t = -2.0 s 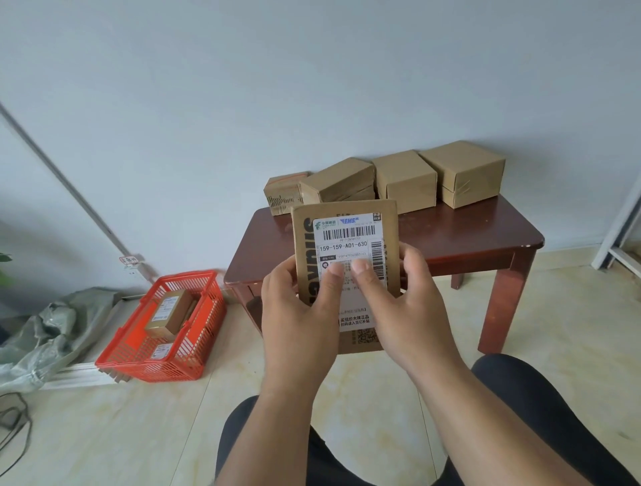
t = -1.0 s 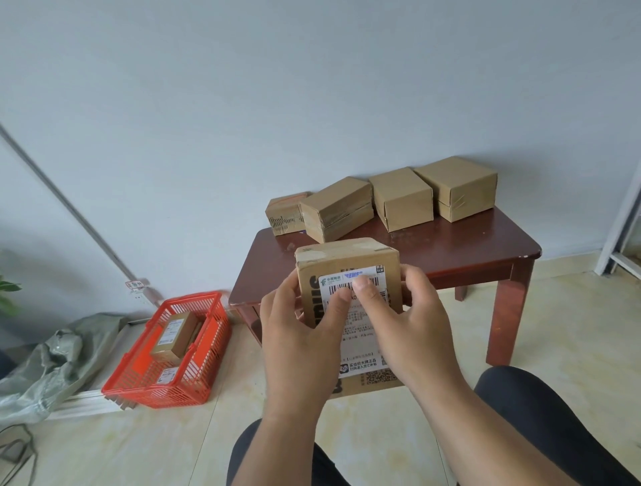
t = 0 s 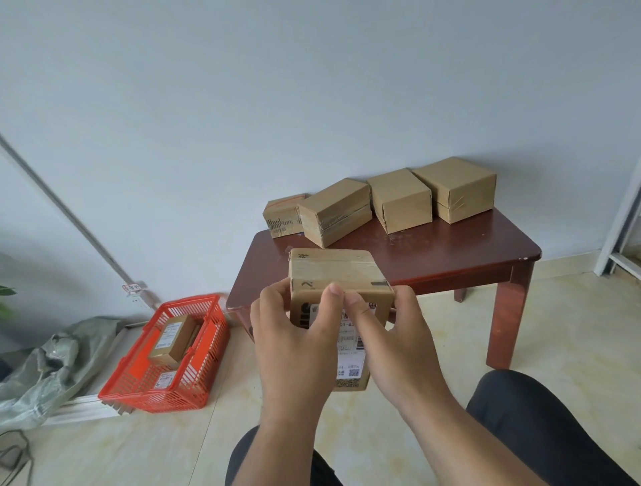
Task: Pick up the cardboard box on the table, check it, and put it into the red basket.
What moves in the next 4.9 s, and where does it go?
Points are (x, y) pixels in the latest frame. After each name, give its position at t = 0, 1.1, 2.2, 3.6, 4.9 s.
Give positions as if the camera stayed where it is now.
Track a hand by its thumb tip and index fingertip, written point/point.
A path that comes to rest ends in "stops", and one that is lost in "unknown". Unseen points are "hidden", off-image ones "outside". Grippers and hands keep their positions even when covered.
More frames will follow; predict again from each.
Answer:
shakerism cardboard box with shipping label: (340, 313) (344, 312) (341, 310) (342, 287) (323, 308)
left hand: (336, 282)/(311, 283) (338, 303)/(313, 303) (331, 301)/(308, 294) (343, 310)/(320, 279) (305, 279)/(293, 283)
right hand: (351, 291)/(364, 298) (350, 303)/(370, 296) (356, 301)/(374, 270) (353, 295)/(371, 260) (329, 282)/(349, 280)

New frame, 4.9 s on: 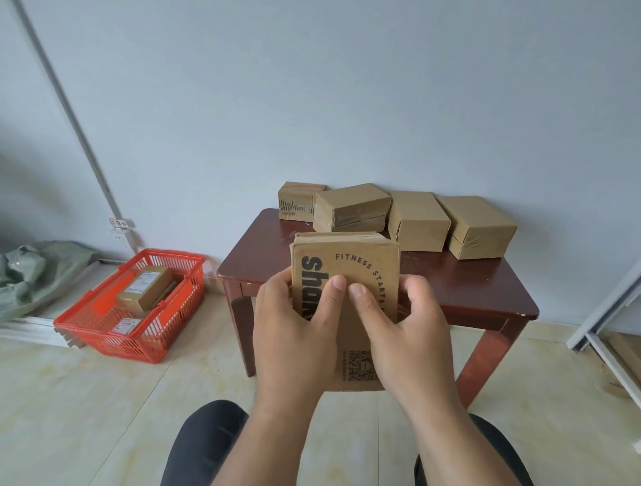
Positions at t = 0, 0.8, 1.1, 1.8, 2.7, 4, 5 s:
shakerism cardboard box with shipping label: (345, 309) (354, 300) (353, 293) (353, 291) (349, 310) (349, 287) (345, 311)
left hand: (336, 274)/(318, 274) (347, 277)/(318, 270) (341, 271)/(320, 270) (347, 292)/(323, 266) (341, 284)/(313, 278) (345, 301)/(326, 279) (339, 292)/(317, 287)
right hand: (360, 285)/(376, 288) (371, 277)/(382, 279) (366, 285)/(379, 283) (360, 296)/(384, 301) (361, 301)/(384, 297) (355, 307)/(375, 275) (357, 298)/(373, 286)

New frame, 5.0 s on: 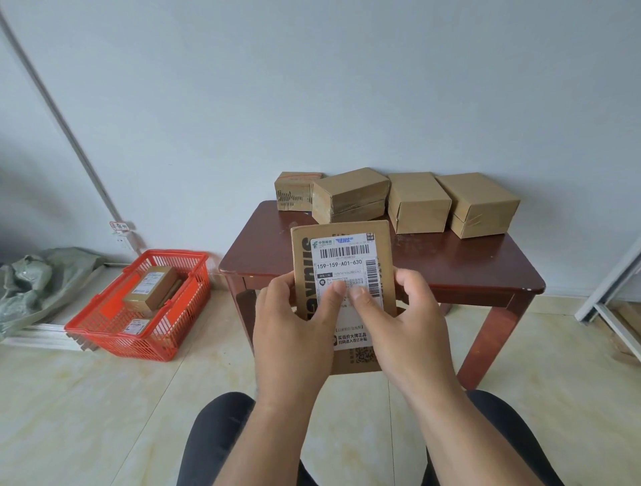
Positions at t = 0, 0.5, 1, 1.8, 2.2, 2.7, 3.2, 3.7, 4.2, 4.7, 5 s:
shakerism cardboard box with shipping label: (345, 297) (339, 306) (342, 306) (351, 279) (343, 288) (344, 300) (347, 302) (339, 280) (321, 268) (300, 210) (272, 180)
left hand: (338, 278)/(315, 275) (331, 273)/(315, 271) (328, 263)/(310, 280) (349, 289)/(317, 275) (334, 276)/(311, 277) (337, 278)/(299, 255) (343, 293)/(310, 267) (331, 299)/(314, 289) (294, 282)/(328, 277) (256, 236)/(263, 222) (232, 195)/(240, 179)
right hand: (356, 282)/(372, 270) (354, 284)/(374, 280) (354, 280)/(369, 272) (360, 283)/(381, 281) (355, 289)/(377, 296) (356, 290)/(373, 294) (365, 274)/(380, 291) (343, 303)/(360, 278) (324, 302)/(329, 266) (311, 214)/(298, 201) (280, 192)/(271, 172)

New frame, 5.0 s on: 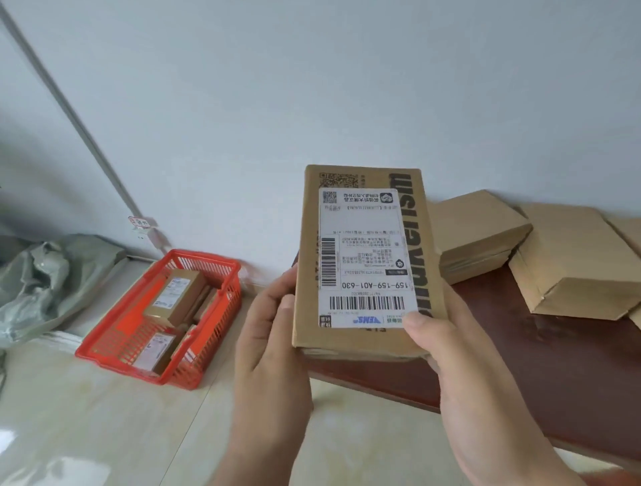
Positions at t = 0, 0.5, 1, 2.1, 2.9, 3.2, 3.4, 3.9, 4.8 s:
shakerism cardboard box with shipping label: (368, 263) (339, 69) (159, 45) (32, 180) (194, 287) (202, 289) (203, 292) stops
left hand: (293, 303)/(312, 274) outside outside outside (176, 291)/(171, 296) (183, 310)/(185, 303) (185, 312)/(182, 307) (159, 248)/(160, 249) (273, 151)/(269, 153)
right hand: (407, 340)/(381, 274) outside/(389, 4) outside (25, 179)/(13, 167) (198, 296)/(194, 294) (199, 302)/(197, 299) (193, 304)/(197, 306) (164, 252)/(160, 248) (346, 147)/(351, 169)

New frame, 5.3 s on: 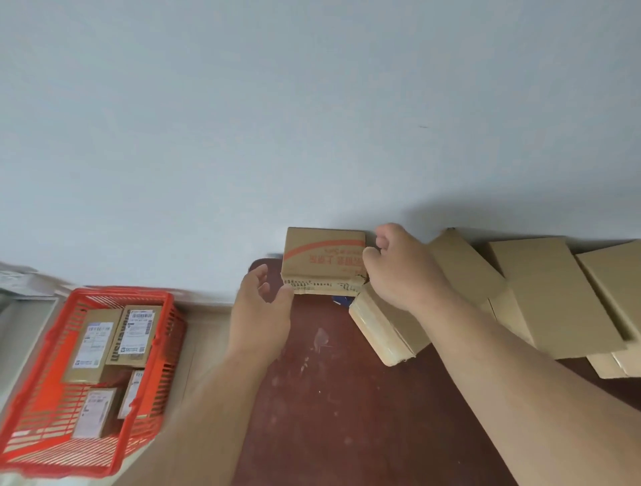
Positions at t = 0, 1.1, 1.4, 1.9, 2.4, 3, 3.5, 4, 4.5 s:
small cardboard box with red print: (324, 261) (299, 279) (375, 432) outside outside outside outside outside outside
left hand: (284, 281)/(261, 262) (277, 365)/(258, 326) outside outside outside outside outside outside outside
right hand: (371, 247)/(370, 239) (370, 308)/(361, 283) outside outside outside outside outside outside outside

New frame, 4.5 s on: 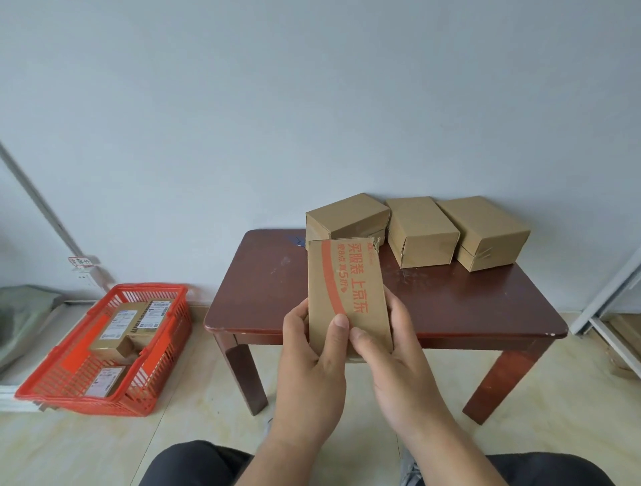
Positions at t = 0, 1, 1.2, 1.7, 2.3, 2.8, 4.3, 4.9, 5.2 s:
small cardboard box with red print: (349, 297) (349, 308) (358, 311) (353, 324) (352, 332) (353, 332) (351, 312) (360, 307) (370, 316)
left hand: (339, 318)/(326, 300) (340, 305)/(342, 289) (350, 317)/(338, 293) (349, 320)/(342, 294) (345, 326)/(329, 304) (349, 320)/(328, 288) (345, 307)/(326, 280) (348, 336)/(335, 298) (361, 348)/(339, 310)
right hand: (353, 329)/(363, 285) (358, 325)/(367, 287) (365, 315)/(373, 288) (362, 319)/(370, 300) (358, 315)/(358, 302) (364, 310)/(361, 311) (355, 310)/(358, 313) (377, 323)/(372, 326) (384, 321)/(382, 332)

